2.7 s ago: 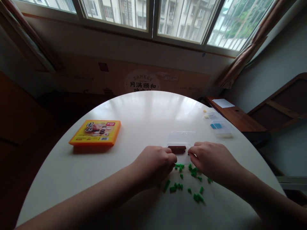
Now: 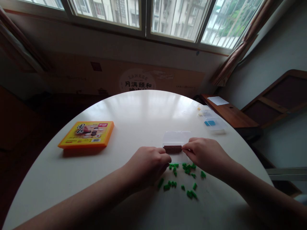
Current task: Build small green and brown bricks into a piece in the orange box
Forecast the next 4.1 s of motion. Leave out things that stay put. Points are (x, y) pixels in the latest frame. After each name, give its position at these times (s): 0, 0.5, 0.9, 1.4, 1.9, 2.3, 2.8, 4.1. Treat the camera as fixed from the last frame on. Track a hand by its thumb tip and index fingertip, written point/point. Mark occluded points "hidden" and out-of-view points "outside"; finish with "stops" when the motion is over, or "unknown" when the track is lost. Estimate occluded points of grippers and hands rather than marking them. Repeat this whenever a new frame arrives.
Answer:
clear plastic case with brown bricks: (175, 149) (175, 149) (175, 149) (175, 149) (175, 149) (170, 145) (170, 144) (186, 137)
left hand: (166, 164)/(166, 168) (167, 164)/(166, 168) (170, 161)/(168, 161) (168, 164)/(171, 127) (165, 161)/(170, 149) (163, 156)/(165, 150) (162, 154)/(164, 149) (154, 136)/(156, 134)
right hand: (185, 150)/(183, 153) (185, 149)/(182, 152) (192, 143)/(188, 144) (190, 130)/(183, 131) (189, 155)/(181, 146) (184, 157)/(178, 149) unknown

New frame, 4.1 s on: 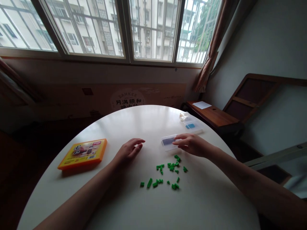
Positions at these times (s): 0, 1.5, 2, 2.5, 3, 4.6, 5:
clear plastic case with brown bricks: (170, 142) (199, 134) stops
orange hinged box: (84, 155) (84, 155) (84, 155) (84, 155) (86, 158) (154, 142) (154, 141)
left hand: (142, 145)/(145, 143) (144, 147)/(145, 144) (145, 149)/(147, 146) (126, 139)/(126, 138) (94, 161)/(94, 146) (141, 135)/(136, 126) (140, 138)/(137, 128)
right hand: (180, 146)/(173, 146) (211, 137)/(204, 134) (201, 150)/(193, 146) (178, 146)/(166, 142) (170, 142)/(163, 140) (169, 152)/(164, 128) (169, 153)/(164, 128)

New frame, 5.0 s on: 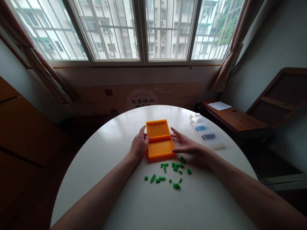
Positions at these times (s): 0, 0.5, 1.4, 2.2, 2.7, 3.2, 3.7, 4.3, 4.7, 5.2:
long green brick: (153, 178) (153, 178) (153, 178) (154, 177) (155, 177) hidden hidden (155, 143) (153, 145) (154, 149)
small green brick: hidden hidden hidden hidden hidden (177, 164) (176, 153) (170, 144) (169, 147) (170, 149)
left hand: (148, 136)/(146, 126) (148, 136)/(151, 135) (146, 135)/(148, 133) (154, 179)/(147, 180) (153, 179)/(148, 182) (152, 176)/(148, 180) (149, 150)/(148, 153) (155, 145)/(156, 142) (155, 147)/(153, 146) (153, 146)/(152, 141)
right hand: (174, 152)/(171, 128) (174, 152)/(171, 129) (184, 156)/(181, 153) (183, 158)/(180, 157) (181, 167)/(178, 169) (181, 166)/(179, 169) (180, 155)/(177, 155) (174, 146)/(171, 145) (172, 147)/(170, 147) (174, 149)/(172, 149)

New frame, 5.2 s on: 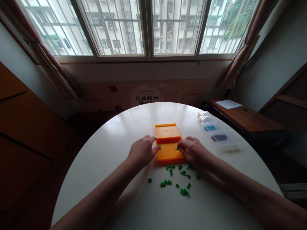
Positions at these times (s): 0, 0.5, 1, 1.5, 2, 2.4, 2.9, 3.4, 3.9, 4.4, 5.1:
small green brick: (177, 149) (174, 150) (164, 151) (162, 151) (162, 149) (163, 148) (162, 148) (157, 149) stops
left hand: (158, 145)/(157, 140) (160, 148)/(158, 138) (156, 153)/(158, 146) (157, 159)/(158, 161) (158, 161)/(159, 159) (158, 161)/(160, 154) (154, 152)/(152, 153) (157, 154)/(154, 157) (157, 154)/(154, 158) (157, 162)/(159, 162) (162, 161)/(161, 158)
right hand: (181, 149)/(178, 150) (176, 148)/(177, 151) (169, 152)/(166, 153) (168, 154)/(165, 155) (167, 156)/(164, 157) (167, 155)/(163, 155) (167, 154)/(162, 154) (164, 154)/(159, 151) (164, 154)/(159, 151) (164, 154)/(158, 151) (165, 153)/(161, 152)

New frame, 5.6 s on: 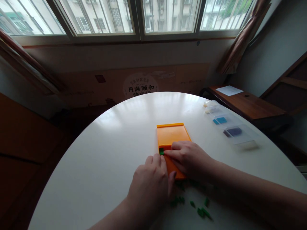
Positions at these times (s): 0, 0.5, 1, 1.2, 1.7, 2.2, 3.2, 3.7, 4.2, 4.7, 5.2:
small green brick: hidden hidden (177, 204) (177, 204) (177, 204) (174, 191) (169, 169) (171, 158) (172, 161) stops
small green brick: hidden hidden hidden hidden hidden hidden (214, 169) (215, 170) (201, 159) (181, 160) (181, 161)
left hand: (171, 171)/(165, 164) (171, 172)/(166, 165) (171, 171)/(166, 166) (164, 165)/(158, 165) (172, 203)/(168, 205) (173, 201)/(169, 206) (167, 172)/(168, 173) (169, 160)/(169, 160) (170, 151)/(166, 152) (168, 148)/(166, 151) (152, 136)/(154, 140)
right hand: (172, 159)/(166, 158) (172, 159)/(167, 157) (179, 153)/(171, 151) (200, 137)/(189, 135) (210, 154)/(203, 155) (211, 164)/(209, 164) (220, 171)/(216, 170) (223, 173)/(215, 174) (206, 163)/(201, 162) (187, 161)/(179, 161) (214, 210)/(210, 211)

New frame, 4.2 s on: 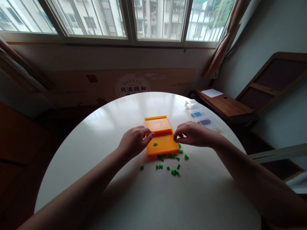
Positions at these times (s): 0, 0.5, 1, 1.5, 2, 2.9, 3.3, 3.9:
small green brick: (176, 141) (162, 143) stops
small green brick: (177, 172) (177, 172) (177, 172) (176, 173) (178, 170) (162, 141) (157, 139) hidden
left hand: (152, 135)/(150, 137) (151, 133)/(150, 137) (139, 125)/(141, 129) (139, 124)/(141, 128) (139, 124)/(141, 128) (142, 128)/(143, 132) (144, 136)/(142, 137) (146, 142)/(145, 134)
right hand: (178, 142)/(175, 142) (166, 143)/(160, 144) (179, 169)/(177, 171) (179, 169)/(178, 172) (180, 176)/(179, 176) (165, 143)/(164, 144) (159, 140)/(159, 142) (158, 139)/(157, 142)

